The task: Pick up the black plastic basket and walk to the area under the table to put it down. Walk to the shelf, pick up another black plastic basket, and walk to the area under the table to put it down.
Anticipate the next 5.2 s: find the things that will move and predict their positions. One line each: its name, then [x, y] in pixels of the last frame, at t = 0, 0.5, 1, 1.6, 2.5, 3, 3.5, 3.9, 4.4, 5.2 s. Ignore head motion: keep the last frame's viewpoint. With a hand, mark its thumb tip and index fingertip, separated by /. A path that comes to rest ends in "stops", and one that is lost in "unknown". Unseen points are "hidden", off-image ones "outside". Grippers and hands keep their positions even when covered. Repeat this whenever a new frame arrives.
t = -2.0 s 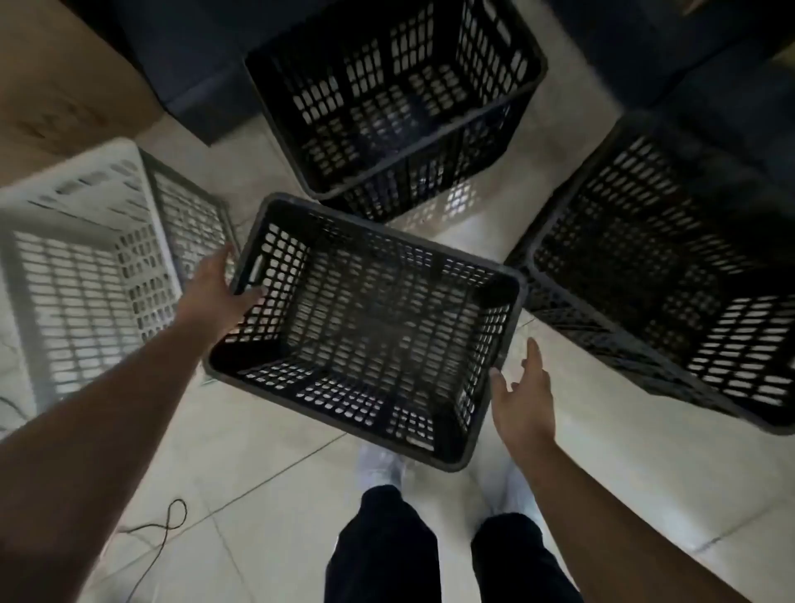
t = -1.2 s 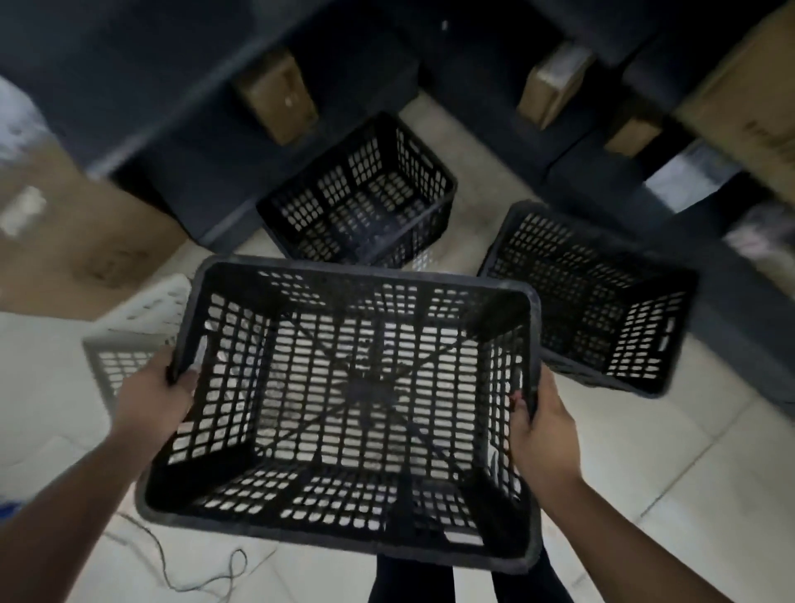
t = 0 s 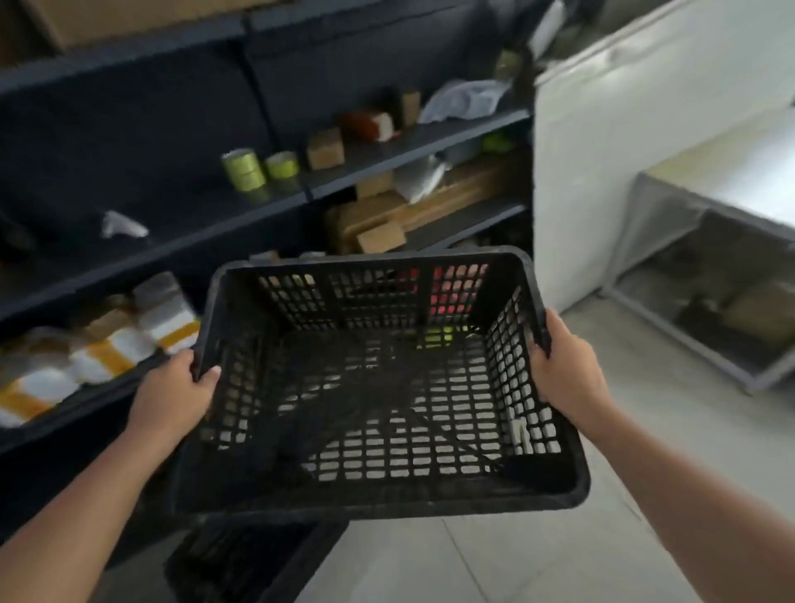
black plastic basket: [379, 385] [590, 306] [714, 294] [690, 355] [656, 382] [656, 382] [656, 382] hidden hidden hidden
left hand: [215, 369]/[204, 380] [486, 227]/[476, 227] [644, 201]/[637, 201] [655, 285]/[648, 282] [646, 308]/[638, 295] [679, 211]/[670, 190] [529, 227]/[497, 210] [361, 444]/[308, 440] outside outside
right hand: [537, 344]/[537, 311] [792, 319]/outside outside outside [756, 358]/[779, 354] [778, 232]/[788, 219] [613, 193]/[600, 174] [441, 279]/[417, 257] [199, 404]/[165, 394] outside

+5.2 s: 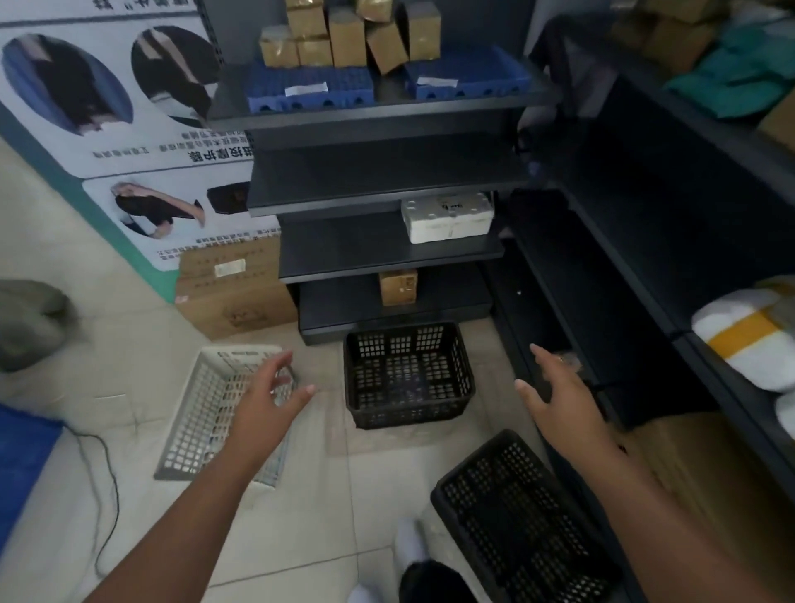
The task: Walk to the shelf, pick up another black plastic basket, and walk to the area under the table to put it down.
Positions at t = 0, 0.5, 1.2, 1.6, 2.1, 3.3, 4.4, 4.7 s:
black plastic basket: [407, 375] [407, 375] [404, 372] [397, 342] [445, 309] hidden hidden hidden
left hand: [312, 388]/[294, 353] [347, 337]/[327, 320] [346, 369]/[342, 369] [331, 325]/[325, 326] [375, 240]/[384, 226] unknown
right hand: [517, 384]/[534, 347] [471, 329]/[482, 313] [463, 361]/[468, 347] [468, 333]/[475, 321] [550, 375]/[581, 361] unknown

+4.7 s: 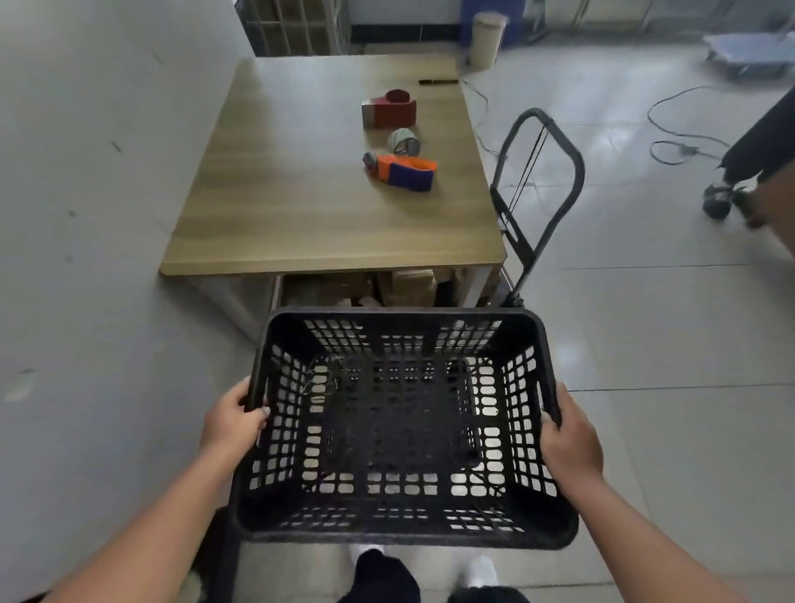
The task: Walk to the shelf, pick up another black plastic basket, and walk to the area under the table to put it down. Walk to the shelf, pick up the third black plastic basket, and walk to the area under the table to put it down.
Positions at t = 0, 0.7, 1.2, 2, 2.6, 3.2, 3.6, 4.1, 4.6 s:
black plastic basket: [402, 425] [404, 392] [400, 394] [401, 392] [362, 356] stops
left hand: [265, 411]/[271, 378] [317, 385]/[310, 367] [310, 390]/[307, 373] [317, 392]/[295, 368] [237, 454]/[173, 437] unknown
right hand: [549, 416]/[549, 383] [495, 388]/[493, 367] [492, 391]/[489, 368] [483, 385]/[495, 359] [431, 370]/[430, 331] outside unknown

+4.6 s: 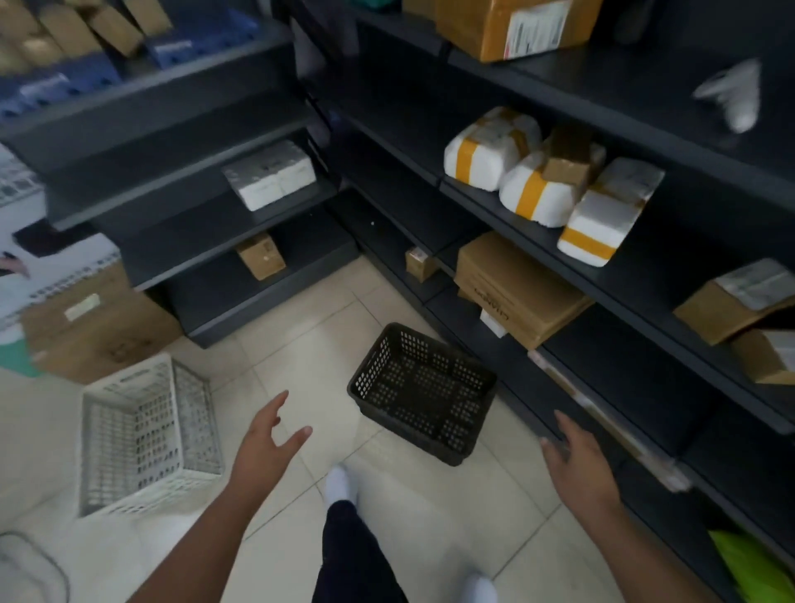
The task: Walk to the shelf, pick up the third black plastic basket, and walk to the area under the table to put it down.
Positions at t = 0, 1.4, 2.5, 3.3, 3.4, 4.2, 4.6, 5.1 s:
black plastic basket: [422, 392] [426, 391] [438, 376] outside outside hidden hidden hidden
left hand: [309, 430]/[286, 393] [369, 363]/[373, 350] [382, 276]/[403, 264] outside outside unknown
right hand: [545, 445]/[559, 416] [478, 414]/[493, 396] [517, 522]/[582, 512] unknown

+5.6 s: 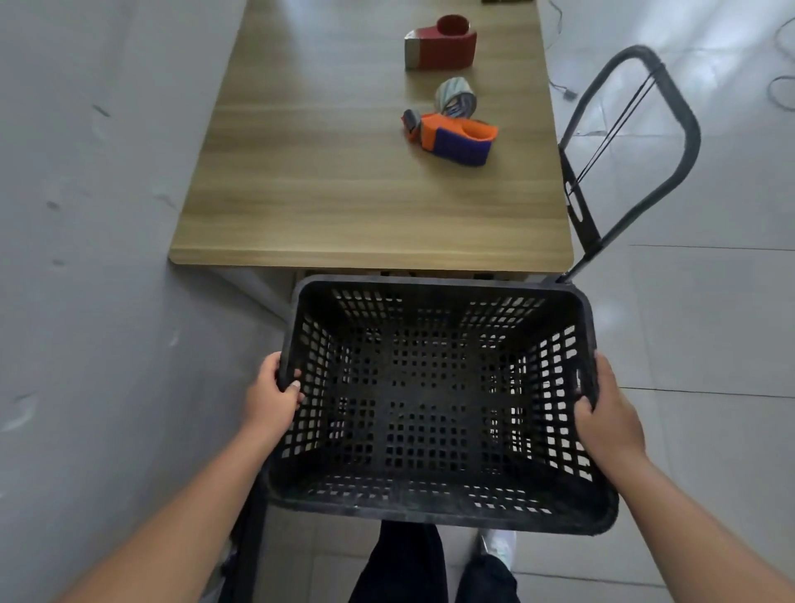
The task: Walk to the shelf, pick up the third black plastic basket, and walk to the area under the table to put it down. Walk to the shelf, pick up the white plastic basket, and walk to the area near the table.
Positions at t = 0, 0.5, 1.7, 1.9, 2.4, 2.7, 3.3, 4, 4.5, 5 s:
black plastic basket: [437, 403] [419, 416] stops
left hand: [292, 384]/[290, 358] [270, 411]/[226, 372] unknown
right hand: [586, 400]/[598, 353] [533, 375]/[543, 319] unknown

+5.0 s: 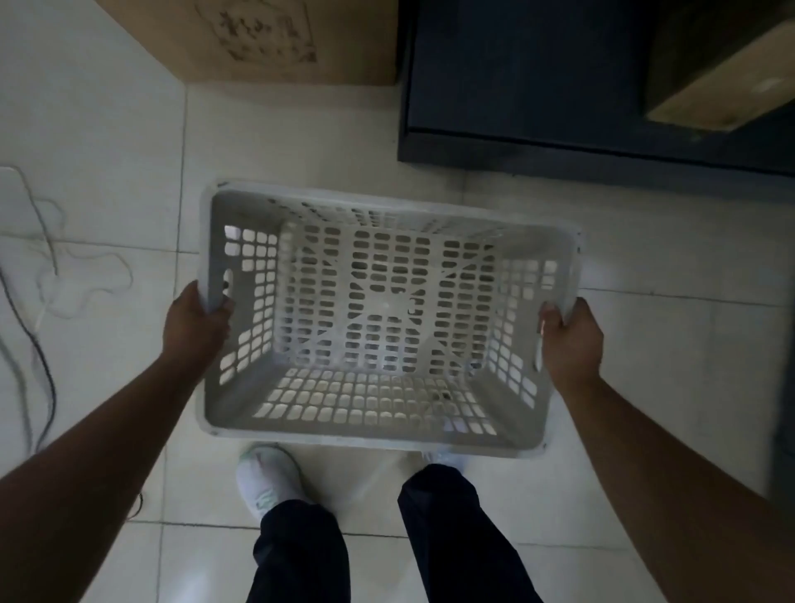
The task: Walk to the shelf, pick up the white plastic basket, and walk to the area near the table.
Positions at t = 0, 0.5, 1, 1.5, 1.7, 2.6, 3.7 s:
white plastic basket: [388, 316] [442, 438] hidden hidden hidden hidden hidden
left hand: [232, 300]/[225, 298] outside unknown
right hand: [552, 305]/[554, 317] outside unknown

